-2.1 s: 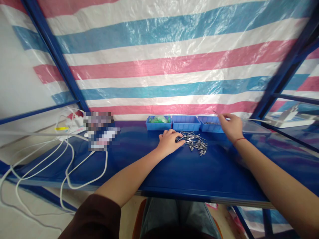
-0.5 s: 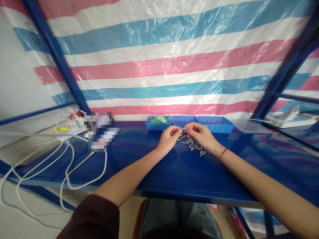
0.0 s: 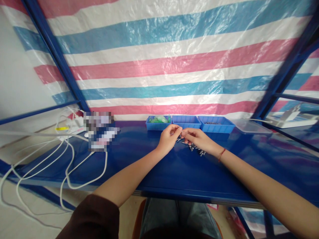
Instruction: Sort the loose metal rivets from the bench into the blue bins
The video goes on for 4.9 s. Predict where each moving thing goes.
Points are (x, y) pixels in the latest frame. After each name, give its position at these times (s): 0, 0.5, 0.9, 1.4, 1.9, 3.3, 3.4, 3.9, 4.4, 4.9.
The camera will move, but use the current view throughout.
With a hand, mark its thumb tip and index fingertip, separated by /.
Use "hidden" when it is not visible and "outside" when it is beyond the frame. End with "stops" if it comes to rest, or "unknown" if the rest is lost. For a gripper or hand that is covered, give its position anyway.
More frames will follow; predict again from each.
silver metal rivet: (181, 130) (183, 129) (215, 119) hidden hidden hidden hidden hidden hidden hidden
silver metal rivet: hidden hidden hidden hidden (183, 132) (184, 130) (185, 123) hidden hidden hidden
left hand: (181, 129)/(181, 129) (182, 130)/(182, 130) (184, 142)/(183, 138) (180, 140)/(179, 141) (181, 134)/(182, 135) (184, 132)/(183, 130) (184, 134)/(182, 130) (182, 141)/(180, 138) (182, 143)/(177, 136) (189, 146)/(185, 134)
right hand: (180, 134)/(182, 138) (185, 128)/(185, 130) (216, 119)/(215, 119) (206, 120)/(204, 122) (186, 134)/(184, 133) (186, 131)/(186, 135) (191, 125)/(191, 130) (213, 119)/(211, 122) (198, 124)/(196, 127) (192, 128)/(191, 131)

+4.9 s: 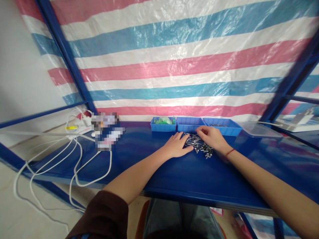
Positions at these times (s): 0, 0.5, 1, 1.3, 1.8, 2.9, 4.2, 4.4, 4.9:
silver metal rivet: hidden hidden (188, 134) (188, 132) (189, 131) (215, 118) hidden hidden hidden
silver metal rivet: hidden hidden hidden hidden hidden hidden (183, 143) (184, 143) (187, 135)
left hand: (194, 148)/(190, 136) (186, 143)/(187, 142) (185, 135)/(187, 136) (186, 134)/(188, 134) (188, 133)/(188, 133) (182, 137)/(184, 135) (181, 144)/(180, 145) (183, 142)/(181, 145) (187, 136)/(187, 136)
right hand: (197, 130)/(196, 133) (195, 133)/(194, 136) (190, 136)/(188, 135) (189, 134)/(187, 133) (191, 131)/(190, 130) (216, 120)/(217, 122) (186, 145)/(186, 147) (186, 145)/(186, 147) (188, 137)/(186, 140)

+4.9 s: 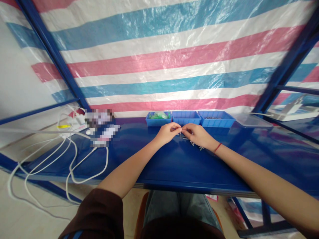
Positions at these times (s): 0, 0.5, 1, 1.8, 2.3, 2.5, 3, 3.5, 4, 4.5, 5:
silver metal rivet: (181, 129) (182, 126) (216, 112) hidden hidden hidden hidden hidden hidden hidden hidden
silver metal rivet: hidden hidden hidden (181, 129) (183, 127) (183, 125) (182, 122) (211, 110) hidden hidden hidden
left hand: (181, 129)/(181, 130) (181, 127)/(181, 127) (181, 137)/(180, 135) (181, 131)/(181, 132) (182, 130)/(182, 130) (182, 126)/(182, 127) (179, 123)/(179, 123) (182, 136)/(181, 132) (180, 131)/(181, 133) (183, 127)/(183, 127) (181, 123)/(180, 123)
right hand: (182, 130)/(181, 134) (184, 123)/(183, 124) (218, 115)/(218, 113) (183, 132)/(180, 133) (185, 126)/(185, 128) (184, 125)/(183, 128) (185, 124)/(184, 125) (213, 112)/(211, 111) (206, 117)/(204, 116) (184, 127)/(181, 126) (183, 126)/(182, 127)

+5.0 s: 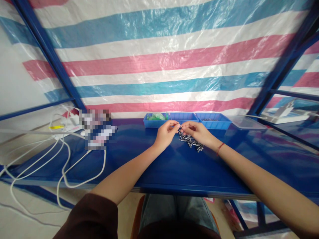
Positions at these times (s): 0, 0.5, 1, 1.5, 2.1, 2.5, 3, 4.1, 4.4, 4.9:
silver metal rivet: (180, 125) (182, 123) (211, 111) hidden hidden hidden hidden hidden hidden hidden
silver metal rivet: hidden hidden hidden hidden (181, 128) (181, 126) (195, 114) hidden hidden hidden
left hand: (179, 125)/(178, 125) (178, 124)/(178, 125) (186, 140)/(187, 136) (180, 135)/(182, 137) (181, 127)/(180, 128) (180, 125)/(179, 126) (184, 137)/(184, 132) (181, 137)/(180, 138) (181, 132)/(182, 133) (184, 133)/(184, 134)
right hand: (181, 128)/(180, 129) (184, 125)/(184, 124) (214, 111)/(213, 110) (194, 122)/(191, 122) (180, 131)/(180, 136) (181, 127)/(180, 131) (198, 116)/(198, 116) (187, 128)/(185, 130) (184, 130)/(182, 132) (182, 128)/(182, 130)

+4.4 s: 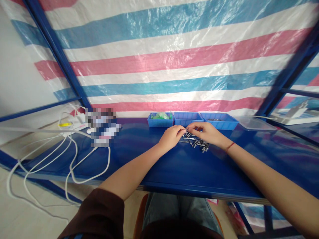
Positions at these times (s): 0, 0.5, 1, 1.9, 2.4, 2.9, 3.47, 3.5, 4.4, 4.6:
silver metal rivet: (186, 129) (187, 129) (196, 118) hidden hidden hidden hidden hidden hidden hidden
silver metal rivet: hidden hidden hidden hidden (187, 128) (189, 129) (187, 128) (187, 128) (217, 119) hidden
left hand: (186, 131)/(186, 133) (189, 133)/(189, 133) (189, 132)/(186, 126) (188, 142)/(187, 142) (186, 127)/(185, 128) (188, 130)/(188, 131) (188, 130)/(187, 130) (188, 130)/(187, 130) (186, 139)/(187, 140) (184, 138)/(188, 138)
right hand: (189, 130)/(186, 132) (187, 127)/(187, 130) (199, 118)/(199, 121) (202, 121)/(200, 123) (184, 133)/(185, 136) (188, 126)/(190, 129) (188, 128)/(186, 128) (189, 127)/(187, 128) (219, 116)/(219, 118) (213, 117)/(212, 118)

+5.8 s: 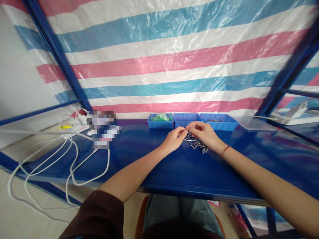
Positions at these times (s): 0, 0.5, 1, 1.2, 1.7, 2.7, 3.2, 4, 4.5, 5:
silver metal rivet: (186, 129) (187, 128) (221, 117) hidden hidden hidden hidden hidden hidden hidden
left hand: (187, 131)/(188, 132) (186, 129)/(184, 129) (191, 143)/(193, 139) (189, 141)/(189, 142) (186, 133)/(186, 134) (184, 126)/(184, 128) (186, 130)/(186, 129) (186, 140)/(191, 141) (184, 131)/(186, 129) (186, 132)/(188, 132)
right hand: (186, 127)/(187, 129) (188, 128)/(188, 130) (223, 116)/(223, 118) (221, 117)/(223, 119) (189, 132)/(187, 134) (184, 134)/(184, 137) (192, 122)/(192, 128) (216, 116)/(214, 116) (188, 130)/(186, 132) (187, 129)/(187, 131)

